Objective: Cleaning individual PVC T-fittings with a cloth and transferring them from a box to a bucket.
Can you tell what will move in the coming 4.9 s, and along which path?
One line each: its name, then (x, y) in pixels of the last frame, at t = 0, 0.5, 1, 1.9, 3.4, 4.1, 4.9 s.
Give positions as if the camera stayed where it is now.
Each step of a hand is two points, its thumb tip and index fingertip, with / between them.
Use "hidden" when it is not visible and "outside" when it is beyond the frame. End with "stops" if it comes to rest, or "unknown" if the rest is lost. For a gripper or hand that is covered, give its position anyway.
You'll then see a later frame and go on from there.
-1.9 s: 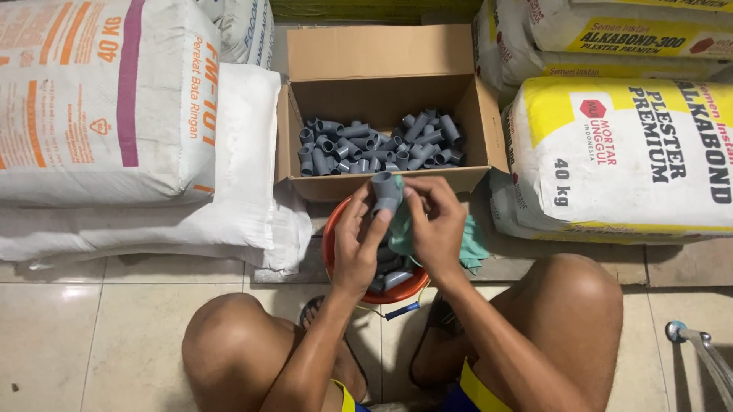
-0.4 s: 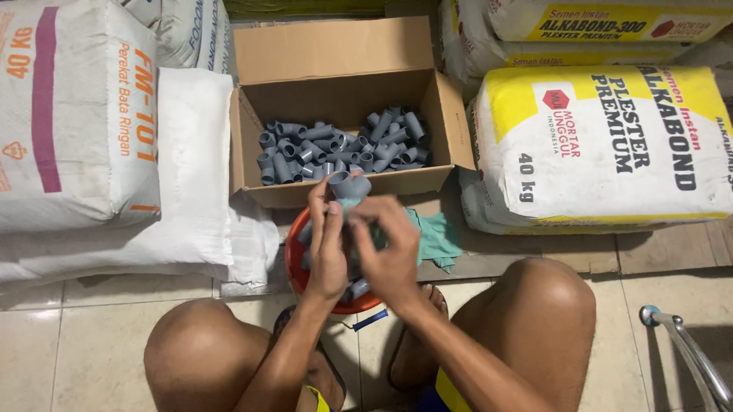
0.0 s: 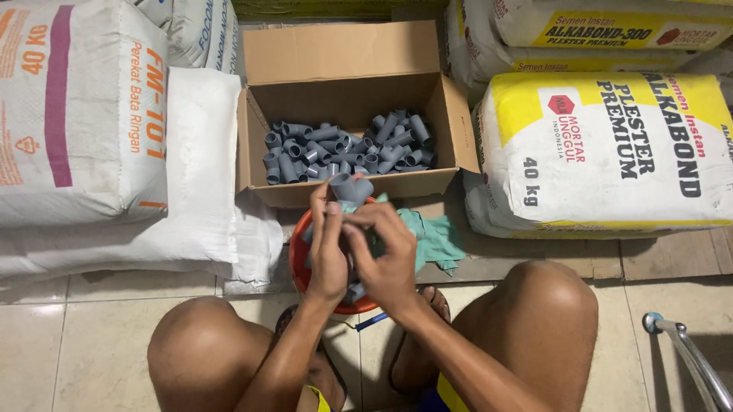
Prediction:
gray PVC T-fitting: (352, 191) (343, 197) (349, 199) (359, 198) (338, 199) (347, 196) (345, 197)
green cloth: (376, 227) (375, 222) (368, 229) (378, 235) (362, 228) (360, 243) (376, 236)
left hand: (338, 204)/(345, 174) (324, 205)/(342, 173) (339, 207)/(348, 174) (358, 215)/(361, 180) (340, 199)/(328, 181) (337, 198)/(348, 183) (339, 199)/(342, 180)
right hand: (346, 224)/(341, 222) (366, 202)/(361, 206) (369, 204)/(367, 200) (369, 202)/(362, 195) (361, 209)/(352, 201) (341, 228)/(335, 227) (362, 202)/(358, 195)

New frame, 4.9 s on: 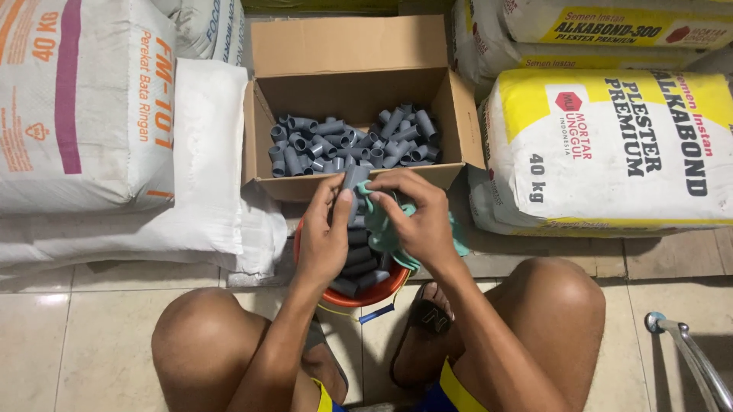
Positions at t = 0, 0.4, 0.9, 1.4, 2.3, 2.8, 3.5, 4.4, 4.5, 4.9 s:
gray PVC T-fitting: (354, 188) (351, 198) (351, 191) (366, 181) (335, 189) (337, 190) (340, 200) (352, 200) (350, 199) (343, 205)
left hand: (349, 189)/(351, 170) (352, 191)/(353, 183) (353, 191)/(350, 180) (358, 194)/(360, 162) (337, 210)/(352, 186) (336, 209)/(346, 186) (342, 220)/(339, 177) (331, 219)/(351, 190) (331, 214)/(348, 193) (346, 227)/(344, 176)
right hand: (371, 193)/(367, 185) (377, 195)/(367, 189) (351, 224)/(351, 195) (379, 207)/(370, 192) (364, 216)/(355, 209) (372, 206)/(367, 191) (359, 217)/(356, 199) (376, 217)/(361, 195) (373, 220)/(360, 202) (374, 221)/(364, 206)

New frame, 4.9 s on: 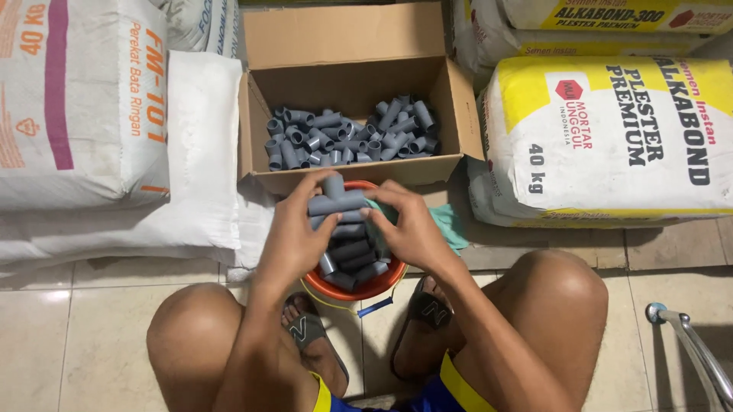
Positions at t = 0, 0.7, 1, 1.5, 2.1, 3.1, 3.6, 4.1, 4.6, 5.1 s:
gray PVC T-fitting: (336, 199) (296, 179) (303, 174) (334, 185) (326, 185) (333, 184) (334, 184) (336, 189) (299, 179) (335, 193)
green cloth: (381, 220) (405, 194) (367, 200) (379, 204) (375, 204) (382, 203) (386, 198) (386, 202) (420, 188) (370, 196)
left hand: (339, 221)/(335, 170) (310, 177)/(283, 159) (305, 172)/(282, 156) (336, 183)/(312, 165) (330, 186)/(306, 167) (349, 196)/(328, 169) (334, 204)/(327, 159) (335, 207)/(338, 167) (304, 196)/(300, 166) (337, 208)/(344, 182)
right hand: (368, 215)/(357, 199) (412, 172)/(399, 157) (360, 201)/(356, 180) (372, 194)/(381, 181) (362, 196)/(389, 168) (362, 203)/(359, 182) (371, 190)/(360, 172) (372, 198)/(359, 183) (422, 163)/(418, 141) (364, 204)/(355, 187)

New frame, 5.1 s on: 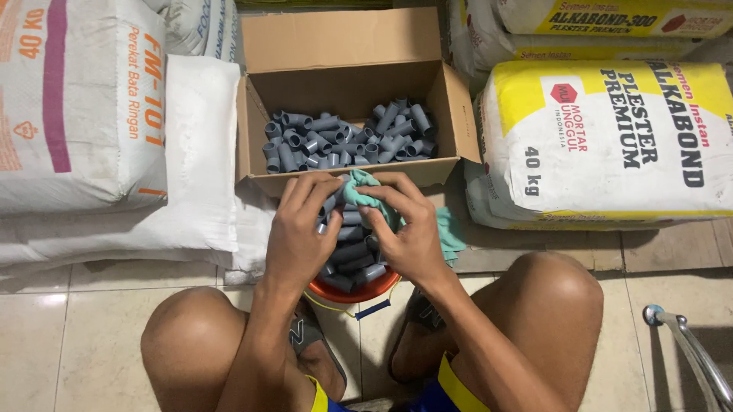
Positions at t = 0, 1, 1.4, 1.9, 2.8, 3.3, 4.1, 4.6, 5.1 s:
gray PVC T-fitting: (336, 195) (350, 193) (340, 197) (340, 194) (342, 188) (342, 192) (336, 172) (335, 178) (336, 182)
green cloth: (370, 198) (386, 219) (378, 207) (374, 210) (383, 209) (383, 211) (394, 198) (370, 196) (375, 194)
left hand: (337, 210)/(345, 184) (349, 210)/(361, 194) (347, 204)/(342, 185) (338, 206)/(343, 177) (346, 208)/(332, 171) (320, 186)/(349, 199) (326, 196)/(323, 165) (343, 189)/(339, 177) (341, 195)/(338, 177)
right hand: (364, 206)/(355, 188) (375, 209)/(372, 195) (368, 206)/(355, 182) (370, 199)/(376, 181) (366, 205)/(363, 191) (374, 207)/(368, 190) (396, 182)/(386, 178) (380, 189)/(367, 180) (377, 197)/(370, 188)

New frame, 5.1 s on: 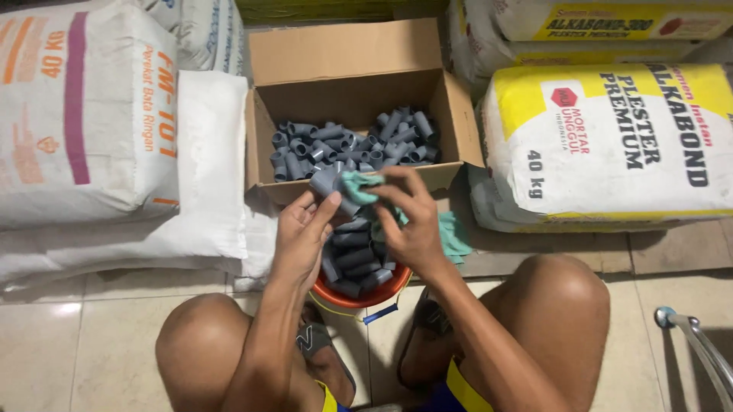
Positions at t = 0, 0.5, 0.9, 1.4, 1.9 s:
gray PVC T-fitting: (333, 188) (342, 179) (355, 203) (373, 203) (368, 206)
green cloth: (371, 198) (370, 216) (394, 224) (378, 187) (371, 204)
left hand: (339, 200)/(335, 183) (334, 197)/(312, 159) (358, 229)/(365, 196) (379, 225)/(373, 199) (372, 223)/(372, 196)
right hand: (373, 201)/(366, 192) (361, 225)/(353, 189) (361, 225)/(374, 164) (416, 197)/(389, 179) (395, 191)/(361, 200)

